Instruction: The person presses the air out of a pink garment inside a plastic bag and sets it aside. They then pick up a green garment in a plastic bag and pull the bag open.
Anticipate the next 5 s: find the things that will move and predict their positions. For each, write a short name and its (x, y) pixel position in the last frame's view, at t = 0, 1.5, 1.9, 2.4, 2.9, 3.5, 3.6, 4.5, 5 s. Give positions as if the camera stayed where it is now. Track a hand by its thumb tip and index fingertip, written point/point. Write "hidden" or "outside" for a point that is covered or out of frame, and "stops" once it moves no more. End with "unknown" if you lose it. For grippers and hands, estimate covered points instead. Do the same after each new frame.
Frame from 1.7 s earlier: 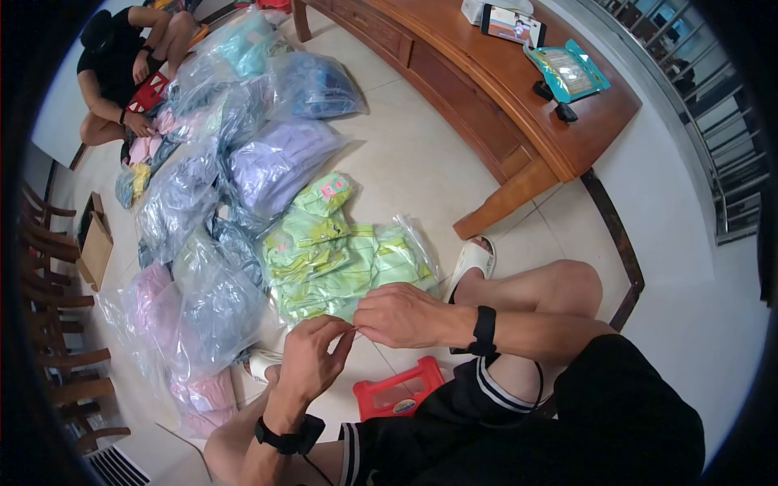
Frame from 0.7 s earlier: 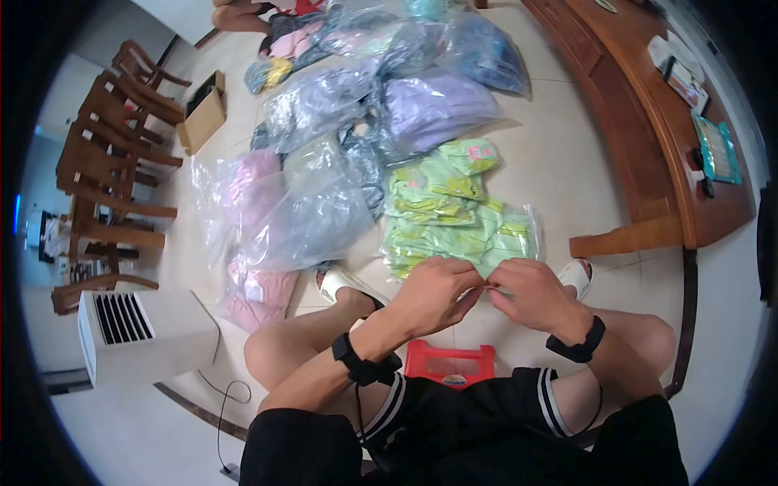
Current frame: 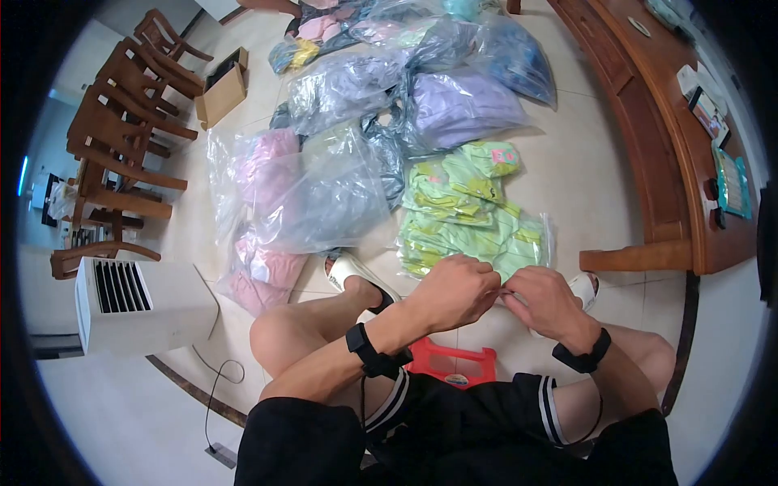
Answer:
left hand: (491, 297)/(489, 290) (488, 297)/(490, 293) (486, 303)/(487, 301) (486, 305)/(487, 302) (484, 301)/(485, 299) (483, 299)/(479, 298) (483, 300)/(479, 299) (485, 307)/(483, 304) (487, 309)/(482, 308)
right hand: (507, 300)/(512, 293) (508, 302)/(513, 297) (505, 305)/(512, 303) (503, 304)/(510, 301) (507, 303)/(515, 299) (504, 303)/(509, 297) (504, 304)/(508, 299) (499, 309)/(507, 304) (497, 313)/(507, 309)

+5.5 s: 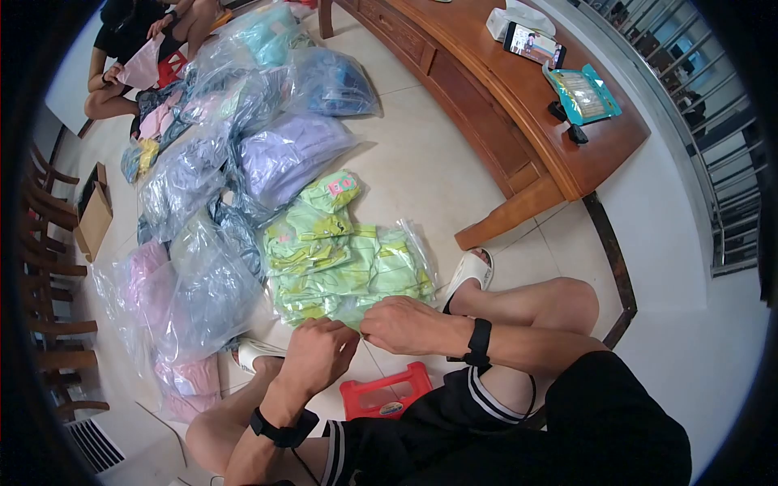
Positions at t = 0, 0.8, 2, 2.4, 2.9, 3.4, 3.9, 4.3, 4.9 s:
left hand: (353, 343)/(349, 346) (350, 342)/(350, 341) (341, 336)/(339, 332) (304, 325)/(304, 318) (350, 342)/(351, 338) (345, 341)/(345, 339) (354, 345)/(352, 342) stops
right hand: (370, 339)/(378, 332) (369, 336)/(373, 330) (364, 333)/(371, 325) (370, 320)/(373, 315) (368, 337)/(373, 331) stops

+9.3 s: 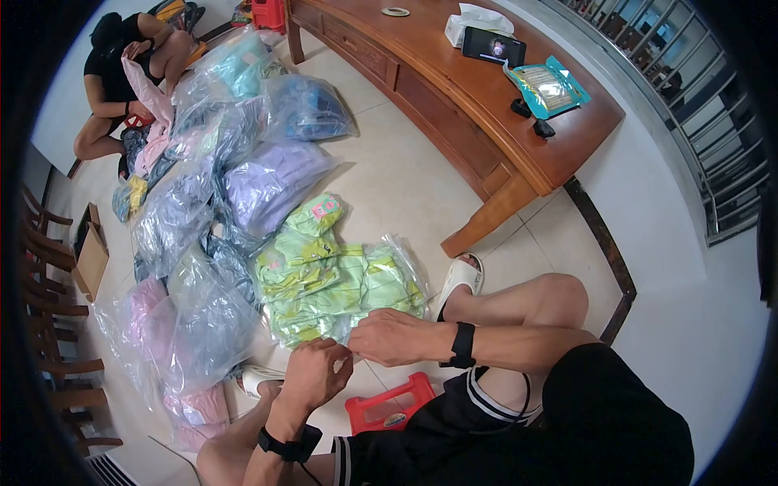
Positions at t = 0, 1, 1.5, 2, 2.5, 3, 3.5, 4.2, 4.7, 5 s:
left hand: (347, 362)/(347, 361) (349, 359)/(346, 360) (346, 359)/(344, 358) (351, 356)/(351, 354) (344, 355)/(343, 352) (352, 356)/(351, 353) (351, 357)/(351, 355) (338, 353)/(335, 354) (348, 356)/(345, 356) (322, 353)/(317, 359)
right hand: (364, 352)/(367, 348) (367, 353)/(370, 346) (364, 352)/(371, 343) (363, 352)/(370, 345) (363, 347)/(370, 338) (362, 352)/(371, 343) (362, 354)/(368, 346) (368, 335)/(375, 328) (371, 345)/(377, 338) (386, 315)/(395, 309)

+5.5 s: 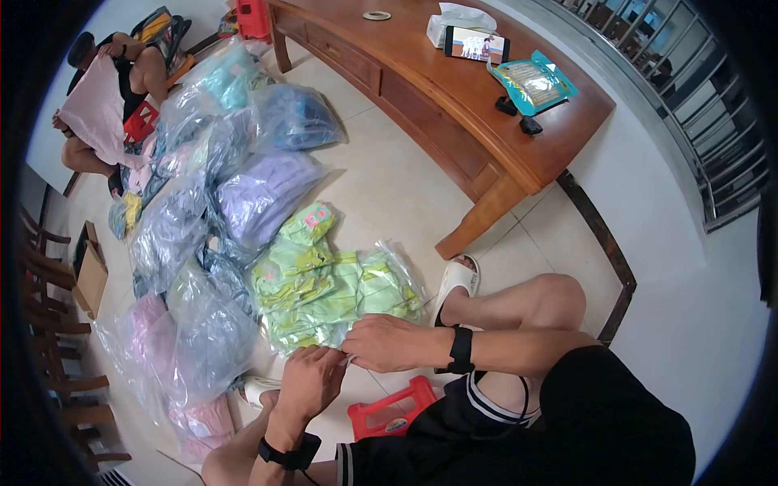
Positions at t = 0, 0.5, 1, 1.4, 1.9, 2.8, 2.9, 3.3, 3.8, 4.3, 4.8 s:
green garment in clear plastic bag: (331, 338) (325, 338) (317, 338) (318, 329) (322, 337) (325, 335) (326, 336) (329, 338) (328, 330) (324, 319) (343, 342)
left hand: (341, 363)/(339, 361) (316, 355)/(316, 352) (264, 347)/(263, 343) (254, 343)/(256, 343) (294, 355)/(294, 350) (298, 358)/(298, 350) (293, 357)/(294, 350) (313, 366)/(291, 326) (319, 345)/(317, 334) (290, 332)/(299, 321) (289, 337)/(302, 322)
right hand: (357, 361)/(357, 352) (354, 344)/(358, 337) (368, 325)/(373, 320) (380, 313)/(384, 308) (358, 339)/(366, 333) (371, 334)/(378, 328) (367, 333)/(382, 329) (382, 337)/(394, 328) (349, 306)/(350, 311) (350, 284)/(356, 296) (340, 295)/(339, 318)

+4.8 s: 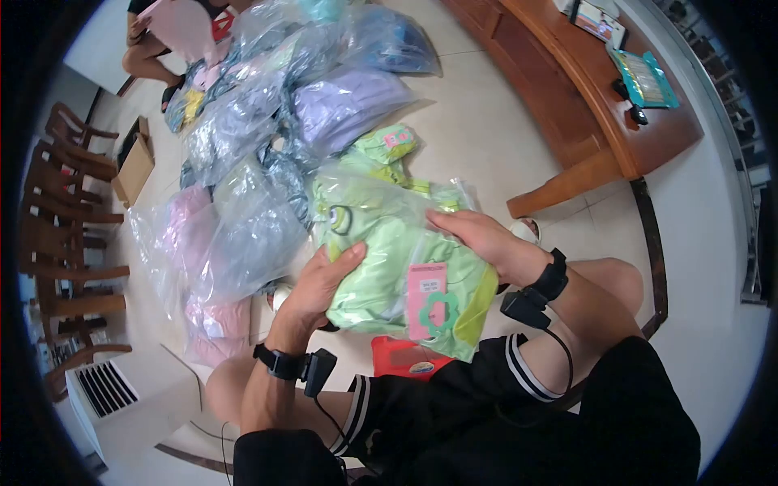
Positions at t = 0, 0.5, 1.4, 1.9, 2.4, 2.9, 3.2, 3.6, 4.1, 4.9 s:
green garment in clear plastic bag: (401, 267) (401, 256) (269, 165) (292, 174) stops
green garment in clear plastic bag: (418, 208) (418, 208) (418, 208) (418, 208) (418, 208) (425, 214) (412, 228) (389, 242) (385, 247) (386, 248)
left hand: (365, 242)/(379, 230) (374, 275)/(377, 276) (280, 224)/(279, 225) (352, 288)/(344, 276) (396, 267)/(397, 247) (413, 252)/(401, 228) (384, 218)/(407, 223) (364, 235)/(380, 237) (425, 294)/(434, 293) (393, 278)/(399, 283)
right hand: (431, 211)/(419, 236) (443, 238)/(454, 244) (455, 272)/(462, 261) (453, 275)/(458, 266) (460, 276)/(456, 266) (456, 277)/(456, 276) (458, 293)/(464, 285) (444, 268)/(448, 266) (410, 268)/(423, 276) (432, 287)/(434, 286)

